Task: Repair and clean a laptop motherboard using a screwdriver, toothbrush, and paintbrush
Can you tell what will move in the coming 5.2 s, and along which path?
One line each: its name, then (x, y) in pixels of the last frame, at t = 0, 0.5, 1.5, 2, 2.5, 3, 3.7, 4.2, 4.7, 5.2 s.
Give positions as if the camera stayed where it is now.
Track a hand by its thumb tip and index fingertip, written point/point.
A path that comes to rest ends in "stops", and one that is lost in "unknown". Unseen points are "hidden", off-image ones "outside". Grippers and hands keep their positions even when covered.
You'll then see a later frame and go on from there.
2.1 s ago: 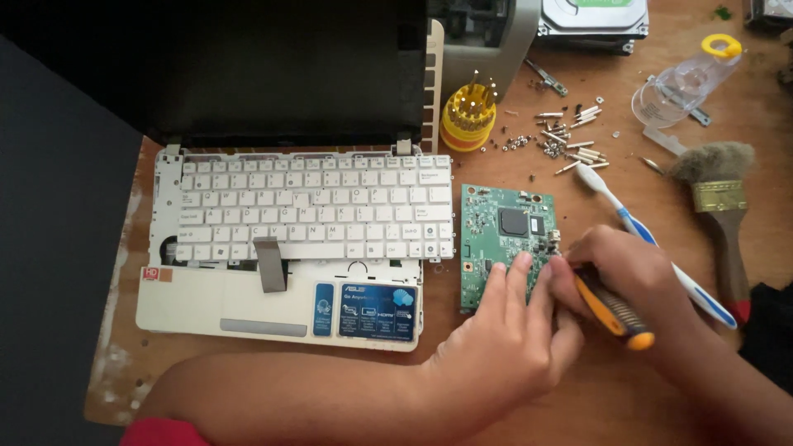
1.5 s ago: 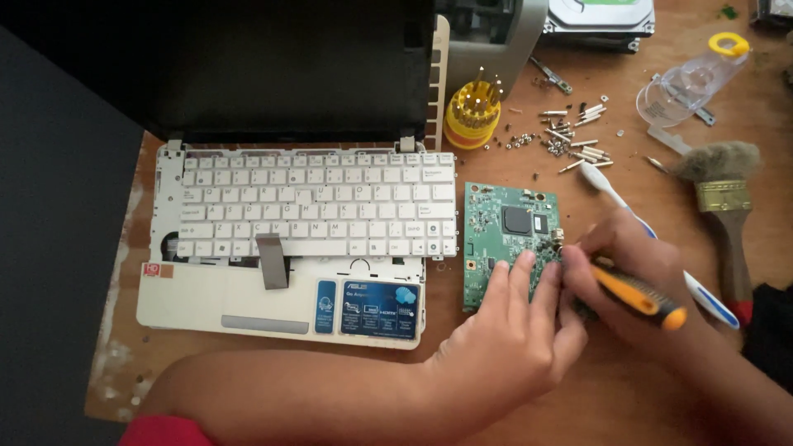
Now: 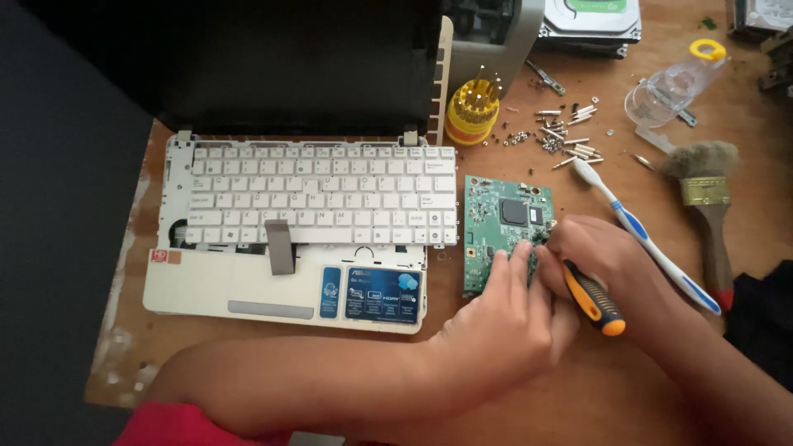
orange and black screwdriver: (590, 295) (642, 234) (627, 275) (620, 274) (625, 276) (614, 280) (614, 284) (641, 240) (605, 203) (577, 227)
left hand: (538, 306)/(557, 284) (538, 301)/(559, 282) (545, 298)/(562, 282) (549, 299)/(562, 285) (547, 299)/(560, 283) (551, 299)/(564, 278) (549, 300)/(565, 276) (544, 301)/(562, 281) (521, 292)/(537, 276) (497, 294)/(510, 263)
right hand: (539, 248)/(569, 267) (590, 237)/(589, 205) (581, 258)/(589, 247) (575, 257)/(588, 252) (576, 256)/(591, 250) (573, 256)/(589, 251) (568, 257)/(581, 251) (584, 220)/(600, 216) (567, 211)/(574, 180) (539, 221)/(552, 215)

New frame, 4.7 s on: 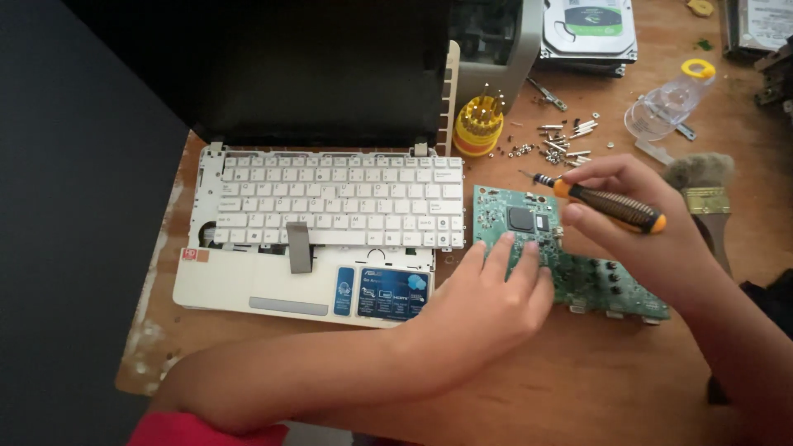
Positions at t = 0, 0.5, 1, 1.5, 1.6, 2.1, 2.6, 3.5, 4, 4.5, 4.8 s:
orange and black screwdriver: (603, 203) (579, 228) (567, 250) (553, 241) (553, 240) (547, 239) (600, 173) (555, 204) (533, 229) (563, 194) (560, 200)
left hand: (525, 288)/(540, 273) (502, 290)/(515, 261) (506, 288)/(516, 268) (507, 289)/(516, 266) (506, 289)/(515, 265) (510, 292)/(516, 265) (508, 292)/(515, 266) (513, 284)/(516, 273) (516, 273)/(517, 275) stops
right hand: (568, 211)/(574, 182) (542, 223)/(555, 217) (535, 239)/(546, 228) (527, 236)/(537, 219) (525, 238)/(536, 219) (520, 235)/(533, 215) (524, 173)/(548, 173) (508, 190)/(530, 196) (497, 196)/(520, 201) (515, 179)/(533, 191) (512, 183)/(531, 194)

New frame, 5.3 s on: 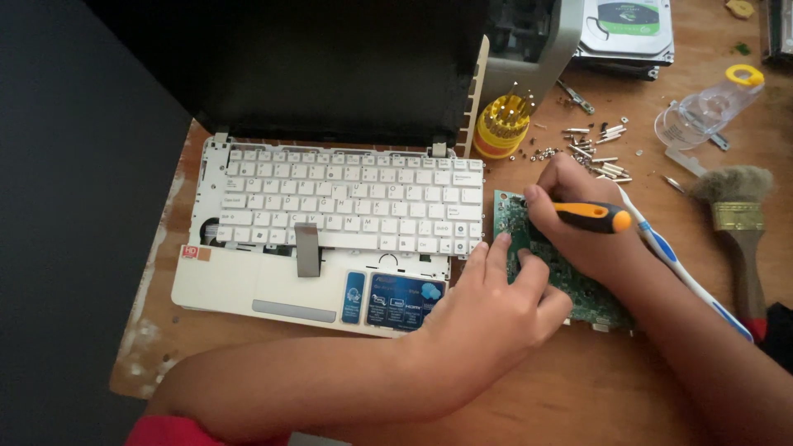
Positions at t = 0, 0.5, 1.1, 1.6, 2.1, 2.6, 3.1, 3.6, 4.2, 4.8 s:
orange and black screwdriver: (582, 214) (579, 218) (590, 199) (593, 200) (591, 213) (601, 215) (584, 228) (584, 232) (570, 249) (608, 213)
left hand: (531, 294)/(536, 296) (530, 291)/(534, 293) (526, 295)/(534, 296) (528, 295)/(536, 294) (524, 294)/(535, 295) (528, 292)/(537, 291) (536, 296)/(559, 272) (534, 295)/(557, 269) (534, 294)/(548, 262) (534, 294)/(565, 272)
right hand: (532, 192)/(553, 203) (530, 196)/(551, 206) (537, 181)/(555, 197) (538, 179)/(558, 194) (549, 204)/(561, 197) (559, 202)/(571, 203) (549, 213)/(561, 211) (549, 215)/(558, 210) (532, 235)/(546, 225) (563, 195)/(573, 196)

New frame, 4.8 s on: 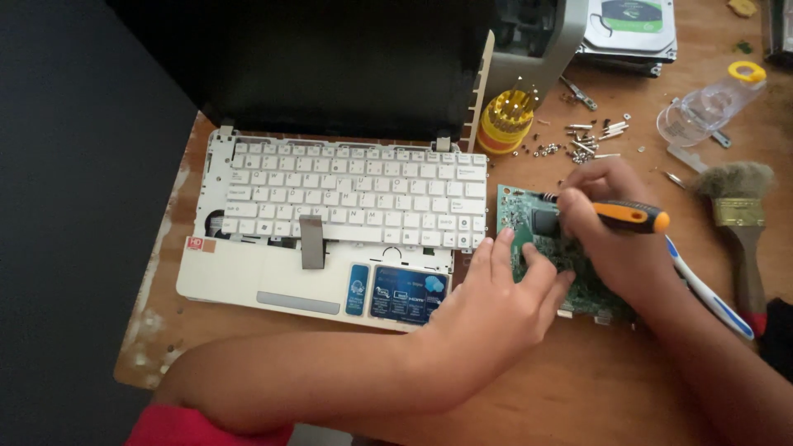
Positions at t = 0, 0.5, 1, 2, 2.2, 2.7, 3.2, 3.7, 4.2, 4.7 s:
orange and black screwdriver: (612, 212) (587, 229) (573, 242) (621, 204) (599, 217) (589, 218) (599, 217) (606, 208) stops
left hand: (537, 292)/(568, 270) (539, 289)/(567, 266) (532, 286)/(552, 261) (538, 290)/(570, 271) stops
right hand: (567, 194)/(577, 194) (545, 214)/(559, 210) (533, 223)/(553, 216) (565, 183)/(585, 190) (547, 198)/(565, 199) (540, 201)/(557, 199) (550, 198)/(567, 200) (552, 188)/(571, 193) stops

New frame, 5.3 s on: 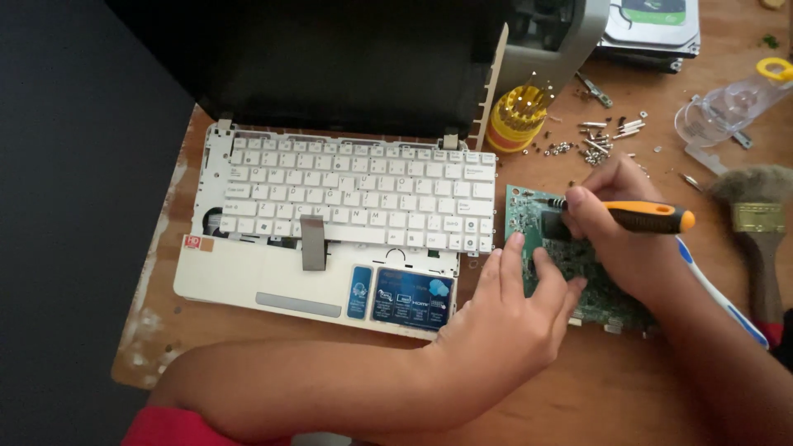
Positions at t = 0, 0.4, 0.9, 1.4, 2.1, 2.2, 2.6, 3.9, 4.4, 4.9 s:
orange and black screwdriver: (629, 214) (595, 244) (589, 242) (612, 227) (741, 252) (727, 267) (664, 305) (648, 341) (641, 346) (663, 330)
left hand: (553, 294)/(583, 274) (556, 295)/(571, 268) (553, 296)/(572, 268) (553, 299)/(582, 277) (573, 390)/(620, 342) (561, 412)/(617, 343) (569, 414)/(623, 325) (570, 411)/(613, 325) (571, 412)/(607, 329) (567, 413)/(617, 328)
right hand: (568, 191)/(588, 200) (551, 220)/(569, 219) (548, 217)/(566, 212) (556, 204)/(572, 206) (697, 243)/(693, 212) (682, 258)/(682, 228) (629, 296)/(635, 279) (615, 310)/(633, 300) (609, 310)/(623, 307) (627, 300)/(640, 298)

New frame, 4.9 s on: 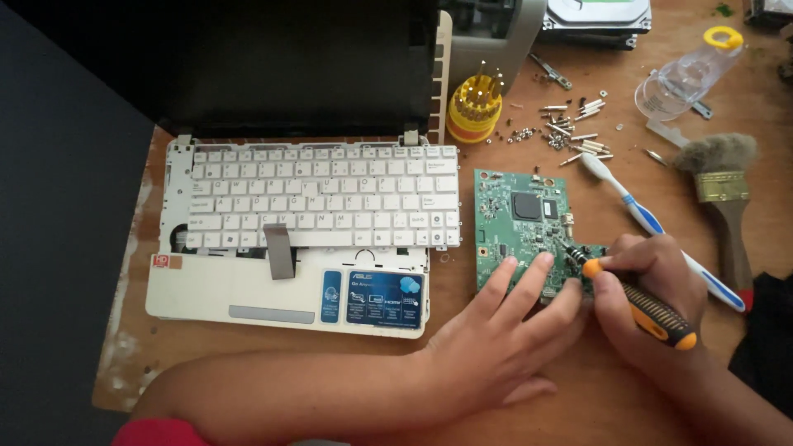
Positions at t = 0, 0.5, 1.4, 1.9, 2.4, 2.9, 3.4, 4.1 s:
orange and black screwdriver: (636, 300) (638, 301) (634, 292) (639, 296) (634, 299) (635, 298) (633, 301) (597, 317)
left hand: (551, 391)/(589, 302) (556, 322)/(584, 300) (530, 275)/(548, 264) (529, 274)/(549, 265) (530, 272)/(550, 265) (531, 274)/(550, 265) (532, 268)/(549, 263) (539, 279)/(550, 269)
right hand: (600, 274)/(612, 271) (603, 273)/(614, 270) (600, 268)/(609, 263) (601, 277)/(592, 258) (595, 273)/(588, 264) (595, 265)/(588, 261) (595, 269)/(591, 264) (569, 274)/(578, 273)

